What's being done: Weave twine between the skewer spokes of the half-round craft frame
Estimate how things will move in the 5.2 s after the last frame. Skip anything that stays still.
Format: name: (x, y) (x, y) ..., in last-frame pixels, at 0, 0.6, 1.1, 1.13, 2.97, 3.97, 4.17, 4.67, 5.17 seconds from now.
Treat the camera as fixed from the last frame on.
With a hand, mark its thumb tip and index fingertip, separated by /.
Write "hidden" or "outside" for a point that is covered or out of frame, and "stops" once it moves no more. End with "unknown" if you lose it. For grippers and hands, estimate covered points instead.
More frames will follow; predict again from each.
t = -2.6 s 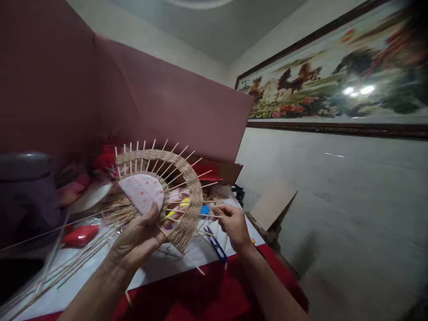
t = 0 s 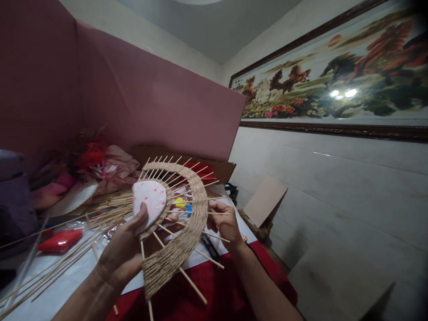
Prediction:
half-round twine and skewer craft frame: (171, 214) (173, 219) (177, 223) (177, 223) (163, 239) (163, 242) (163, 243) (162, 244) (155, 245)
left hand: (154, 209)/(168, 203) (156, 209)/(168, 217) (163, 215)/(170, 214) (164, 216)/(170, 214) (186, 249)/(185, 258) (187, 253)/(186, 256) (183, 259)/(186, 257) (194, 251)/(189, 249) (186, 249)/(183, 247)
right hand: (204, 206)/(206, 214) (212, 199)/(211, 203) (225, 206)/(223, 206) (225, 207)/(223, 207) (199, 237)/(199, 244) (202, 244)/(198, 249) (202, 244)/(198, 249) (197, 247)/(199, 245) (192, 242)/(195, 238)

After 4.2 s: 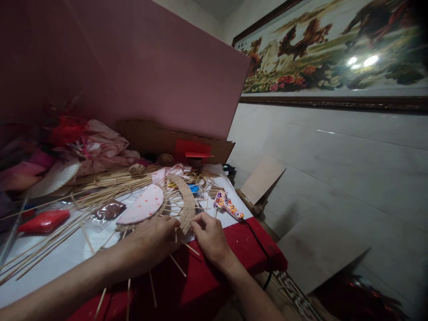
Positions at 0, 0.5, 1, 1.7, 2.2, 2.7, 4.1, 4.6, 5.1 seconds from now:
half-round twine and skewer craft frame: (154, 223) (153, 224) (144, 225) (139, 230) (131, 210) (133, 222) (130, 224) (133, 219) (132, 217)
floral hot glue gun: (227, 205) (227, 205) (227, 205) (227, 205) (223, 202) (224, 202) (206, 243) (203, 245) (200, 248)
left hand: (175, 237)/(179, 235) (187, 229)/(183, 228) (178, 227)/(176, 226) (171, 234)/(169, 232) (160, 225)/(160, 217) (160, 235)/(162, 230) (159, 236)/(157, 234) stops
right hand: (195, 222)/(191, 227) (191, 225)/(192, 223) (184, 221)/(187, 217) (194, 225)/(197, 231) (228, 203)/(227, 203) (226, 207)/(226, 199) (198, 261)/(195, 252) (189, 265)/(186, 254) (179, 263)/(179, 247)

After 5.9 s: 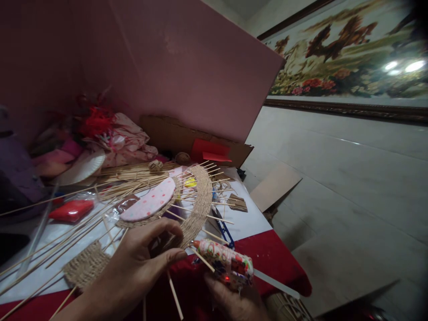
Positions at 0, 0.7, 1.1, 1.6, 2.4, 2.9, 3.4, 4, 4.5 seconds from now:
floral hot glue gun: (227, 263) (229, 263) (229, 265) (229, 266) (227, 264) (229, 266) (228, 266) (235, 264) (263, 213)
right hand: (204, 270)/(202, 252) (206, 269)/(208, 254) (207, 273)/(204, 259) (204, 275)/(202, 258) (204, 276)/(204, 270) (210, 272)/(211, 260) (207, 272)/(213, 263) (212, 271)/(209, 261) (254, 220)/(253, 215)

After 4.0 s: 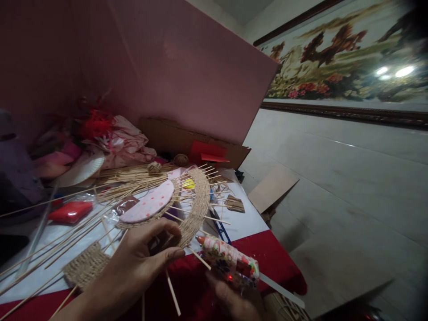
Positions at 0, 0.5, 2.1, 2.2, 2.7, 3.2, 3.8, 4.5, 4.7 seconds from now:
floral hot glue gun: (231, 261) (259, 213) (249, 219) stops
loose thin bamboo skewer: hidden hidden hidden hidden (256, 275) (280, 235) hidden hidden hidden
right hand: (210, 269)/(207, 260) (250, 221)/(250, 216) unknown

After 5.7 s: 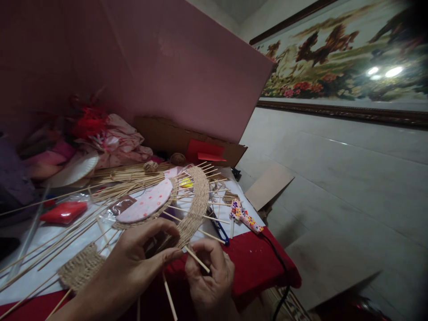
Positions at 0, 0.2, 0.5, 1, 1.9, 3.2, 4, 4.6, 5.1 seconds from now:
right hand: (192, 253)/(189, 253) (192, 255)/(190, 252) (197, 262)/(192, 251) (196, 263)/(191, 247) (211, 258)/(213, 250) (209, 265)/(213, 249) (209, 266)/(210, 251) (206, 267)/(210, 247) (223, 262)/(225, 258)

